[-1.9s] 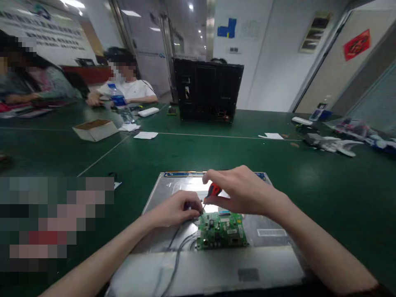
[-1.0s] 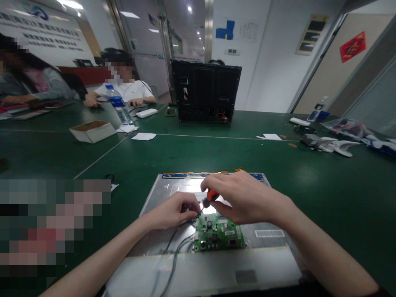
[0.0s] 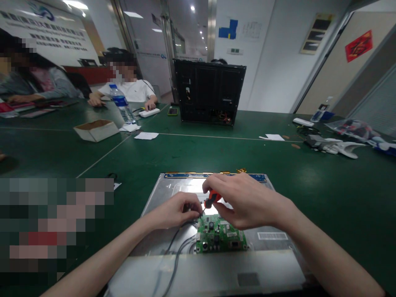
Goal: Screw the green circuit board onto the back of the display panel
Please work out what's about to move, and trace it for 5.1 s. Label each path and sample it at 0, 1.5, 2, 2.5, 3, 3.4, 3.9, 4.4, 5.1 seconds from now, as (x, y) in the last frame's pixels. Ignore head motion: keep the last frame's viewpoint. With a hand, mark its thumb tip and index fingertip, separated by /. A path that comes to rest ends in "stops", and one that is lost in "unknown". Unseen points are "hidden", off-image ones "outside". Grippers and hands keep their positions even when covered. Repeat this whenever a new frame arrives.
right hand: (217, 204)/(209, 198) (213, 205)/(206, 198) (210, 213)/(200, 204) (213, 212)/(205, 203) (216, 205)/(210, 200) (213, 204)/(209, 196) (214, 207)/(206, 198) (213, 206)/(205, 199) (208, 209)/(207, 197)

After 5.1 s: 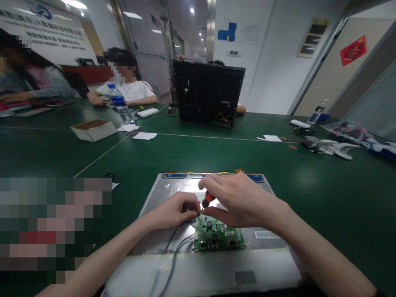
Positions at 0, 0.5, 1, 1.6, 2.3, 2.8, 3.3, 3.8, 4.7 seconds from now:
right hand: (206, 208)/(205, 196) (206, 209)/(204, 197) (201, 204)/(206, 195) (205, 203)/(203, 197) (198, 207)/(208, 197) (200, 202)/(209, 191) stops

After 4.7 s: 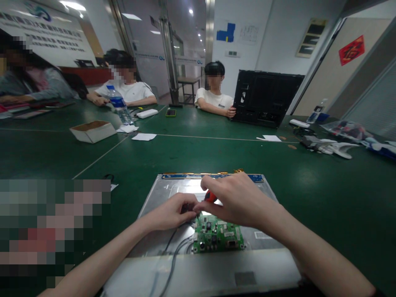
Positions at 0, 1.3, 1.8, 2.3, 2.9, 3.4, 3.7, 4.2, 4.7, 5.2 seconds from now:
right hand: (200, 205)/(207, 195) (205, 200)/(205, 193) (206, 205)/(204, 193) (200, 205)/(206, 195) (208, 202)/(206, 195) (206, 204)/(205, 195) (207, 199)/(207, 192) (208, 202)/(206, 193) (202, 203)/(207, 195) (205, 199)/(206, 194)

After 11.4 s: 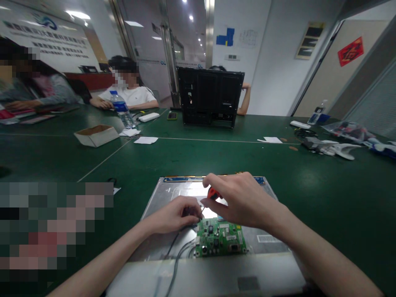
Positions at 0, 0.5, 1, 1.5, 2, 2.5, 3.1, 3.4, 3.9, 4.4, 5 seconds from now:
red and black screwdriver: (212, 195) (218, 188) (222, 184) (229, 191) (228, 209) (226, 217) (222, 220) (223, 221) (219, 228) (210, 234) (205, 240)
left hand: (200, 221)/(201, 220) (198, 207)/(199, 206) (196, 207)/(196, 211) (193, 247)/(199, 251) (194, 245)/(197, 250) (195, 256)/(198, 259) stops
right hand: (205, 200)/(207, 192) (212, 192)/(213, 183) (216, 189)/(219, 181) (221, 200)/(224, 190) (227, 219)/(223, 212) (225, 227)/(226, 221) (221, 230)/(223, 225) (221, 230)/(221, 224) (217, 239)/(220, 231) (208, 245)/(212, 239) (200, 256)/(201, 239)

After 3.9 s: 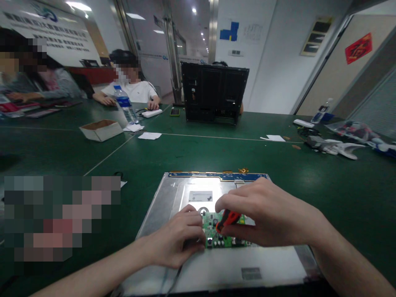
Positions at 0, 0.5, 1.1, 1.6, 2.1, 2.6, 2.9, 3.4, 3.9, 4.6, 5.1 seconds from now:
red and black screwdriver: (226, 219) (218, 225) (213, 231) (213, 230) (213, 231) (212, 232) (211, 233) (212, 233) (210, 235) stops
right hand: (225, 230)/(228, 223) (217, 235)/(220, 229) (209, 245)/(209, 229) (213, 240)/(214, 231) (213, 239)/(212, 232) (216, 236)/(213, 231) (210, 243)/(207, 229) (212, 242)/(211, 231) (216, 242)/(208, 234) (215, 242)/(209, 236) (211, 249)/(203, 233)

